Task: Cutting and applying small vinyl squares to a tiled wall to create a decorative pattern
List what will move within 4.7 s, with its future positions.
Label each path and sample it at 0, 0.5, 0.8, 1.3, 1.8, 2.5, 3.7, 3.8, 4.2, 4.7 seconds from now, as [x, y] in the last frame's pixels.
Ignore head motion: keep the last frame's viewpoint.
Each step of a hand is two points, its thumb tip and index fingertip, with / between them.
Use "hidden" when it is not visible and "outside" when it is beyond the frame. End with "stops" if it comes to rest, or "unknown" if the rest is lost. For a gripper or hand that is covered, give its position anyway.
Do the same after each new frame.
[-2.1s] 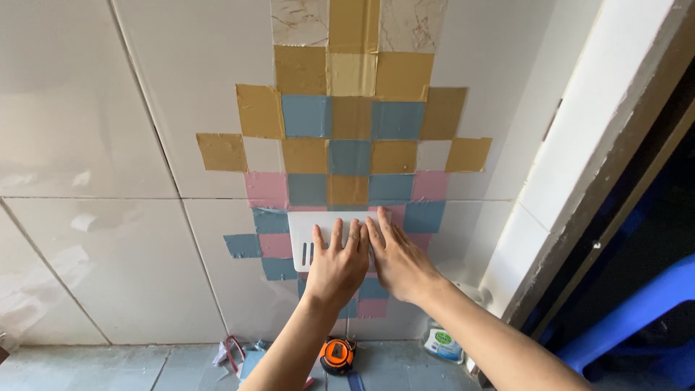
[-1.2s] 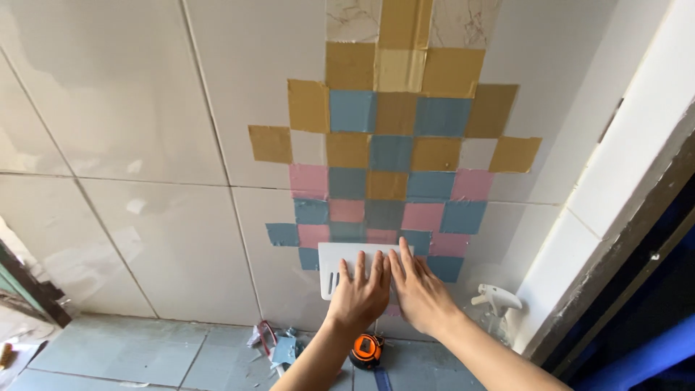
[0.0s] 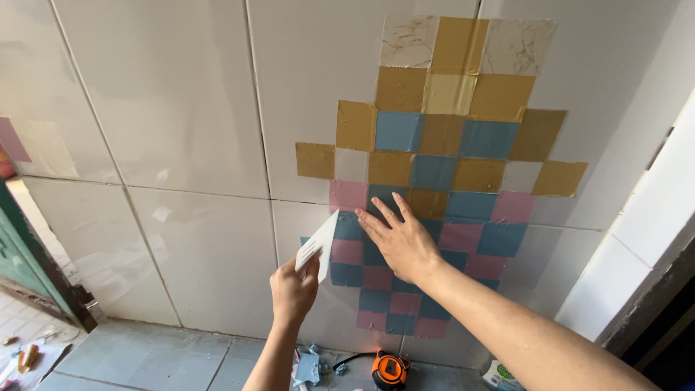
white slotted plastic scraper: [317, 248] [316, 238] [307, 238] [299, 238] [310, 250] [324, 240] [309, 242] [327, 247] [348, 282] outside
left hand: [314, 259]/[310, 261] [316, 233]/[309, 251] [308, 233]/[302, 249] [296, 235]/[291, 257] [308, 246]/[303, 269] [325, 237]/[309, 258] [309, 239]/[300, 260] [329, 243]/[313, 263] [345, 278]/[335, 273] outside
right hand: [388, 247]/[364, 215] [392, 266]/[369, 223] [391, 257]/[369, 221] [385, 258]/[366, 223] [373, 258]/[367, 217] [389, 250]/[369, 220] [378, 258]/[365, 219] [370, 263]/[366, 220] [384, 290]/[393, 239] [486, 344]/[463, 376]

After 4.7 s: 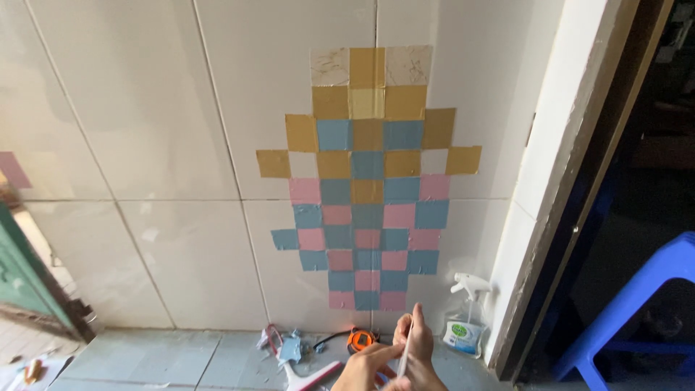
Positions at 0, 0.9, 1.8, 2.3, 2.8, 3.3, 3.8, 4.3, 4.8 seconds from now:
white slotted plastic scraper: [406, 352] outside outside outside outside outside outside hidden hidden
gold vinyl square: hidden hidden hidden hidden hidden outside [328, 354] [332, 313] [341, 323]
left hand: [411, 382]/[401, 350] outside/[346, 372] outside unknown
right hand: [422, 304]/[405, 332] [352, 385]/[352, 389] [383, 388]/[382, 390] unknown

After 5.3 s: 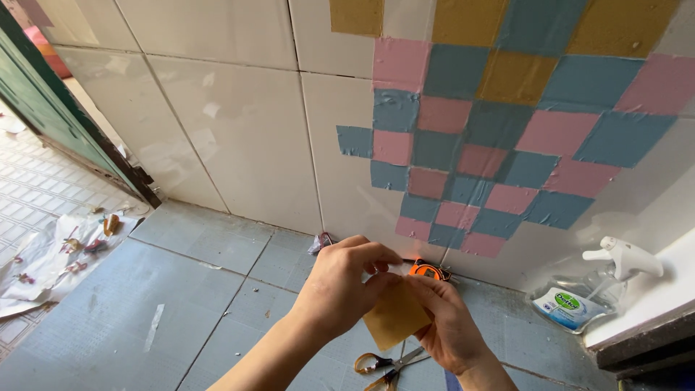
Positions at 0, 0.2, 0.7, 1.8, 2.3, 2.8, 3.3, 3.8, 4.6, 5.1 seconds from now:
gold vinyl square: [396, 315] [404, 316] [430, 332] [418, 343] [416, 356] [413, 359] [406, 337] [405, 283] [397, 289] [389, 287]
left hand: [386, 279]/[396, 264] [392, 283]/[398, 282] [421, 323]/[430, 314] [418, 330]/[418, 326] [429, 336]/[421, 331] [417, 336]/[414, 336] [407, 305]/[411, 304] [413, 318]/[404, 263] [403, 309]/[384, 272] [397, 313]/[381, 281]
right hand: [417, 282]/[398, 283] [422, 279]/[401, 285] [454, 295]/[419, 287] [443, 327]/[425, 309] [437, 328]/[425, 315] [435, 333]/[420, 320] [445, 327]/[422, 289] [429, 305]/[424, 268] [419, 310]/[419, 278] [408, 323]/[425, 279]

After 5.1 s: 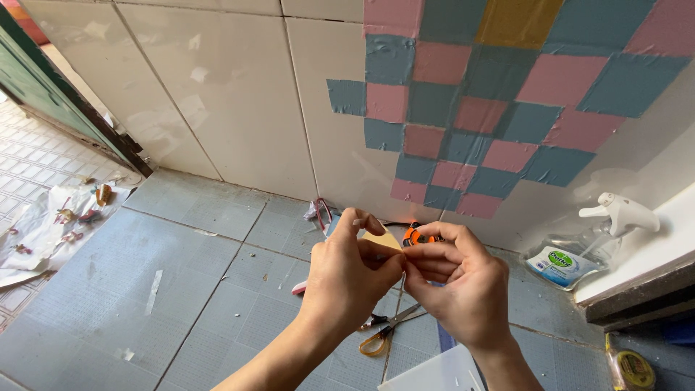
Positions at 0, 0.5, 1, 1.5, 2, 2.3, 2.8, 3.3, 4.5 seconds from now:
gold vinyl square: [383, 241] [381, 242] [390, 252] [390, 251] [400, 256] [397, 256] [400, 254] [406, 253] [480, 232]
translucent vinyl backing film: hidden hidden hidden hidden [364, 209] [359, 216] [371, 230] [385, 234] hidden
left hand: [391, 267]/[375, 236] [397, 268]/[378, 239] [398, 267]/[383, 243] [394, 266]/[386, 248] [389, 259]/[384, 251] [384, 260]/[378, 260] [383, 274]/[383, 272] [383, 284]/[385, 281] [420, 329]/[422, 316]
right hand: [402, 277]/[420, 233] [400, 269]/[428, 230] [416, 265]/[442, 214] [420, 264]/[437, 210] [403, 261]/[415, 238] [404, 257]/[410, 250] [416, 248]/[428, 242] [428, 251]/[421, 253] [494, 228]/[499, 216]

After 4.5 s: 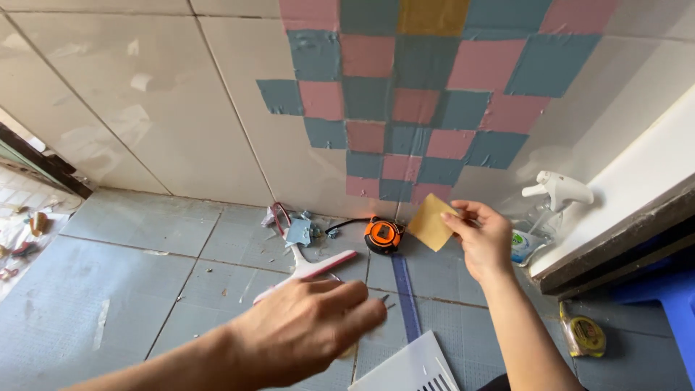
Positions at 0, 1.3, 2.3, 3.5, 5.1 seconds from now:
gold vinyl square: [432, 223] [473, 198] [591, 137] [602, 60] [511, 226]
left hand: [365, 333]/[366, 319] [387, 293]/[386, 294] [607, 169]/[571, 154] [533, 55]/[523, 21] [422, 297]/[425, 283]
right hand: [445, 218]/[449, 206] [486, 195]/[498, 172] [642, 121]/[663, 90] [645, 87]/[639, 62] [512, 260]/[533, 226]

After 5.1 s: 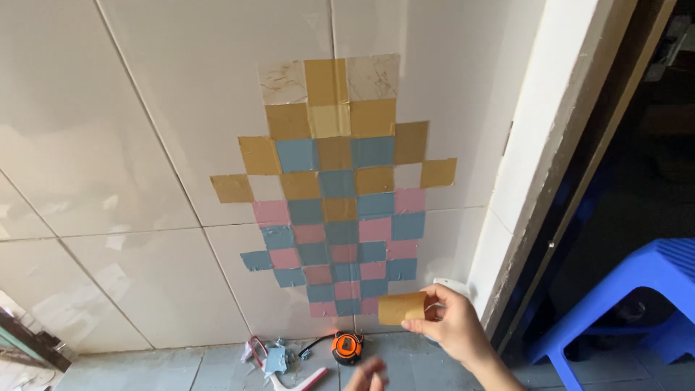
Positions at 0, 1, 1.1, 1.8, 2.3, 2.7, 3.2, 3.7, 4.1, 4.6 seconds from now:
gold vinyl square: [402, 308] [243, 58] [249, 46] [264, 52] [232, 58] [203, 91] stops
left hand: [377, 372]/[379, 361] [228, 70]/[224, 57] [240, 53]/[233, 40] [251, 54]/[246, 44] [225, 57]/[219, 54] [187, 87]/[189, 89] [191, 90]/[189, 102] [188, 91]/[186, 107] [193, 94]/[190, 111] [194, 96]/[192, 110]
right hand: [406, 328]/[413, 306] [344, 12]/outside [320, 42]/outside [305, 73]/[300, 40] [301, 93]/[293, 51] [298, 119]/[288, 72] [284, 170]/[257, 151] [273, 164]/[257, 136] [272, 157]/[259, 136] [273, 155]/[262, 139]

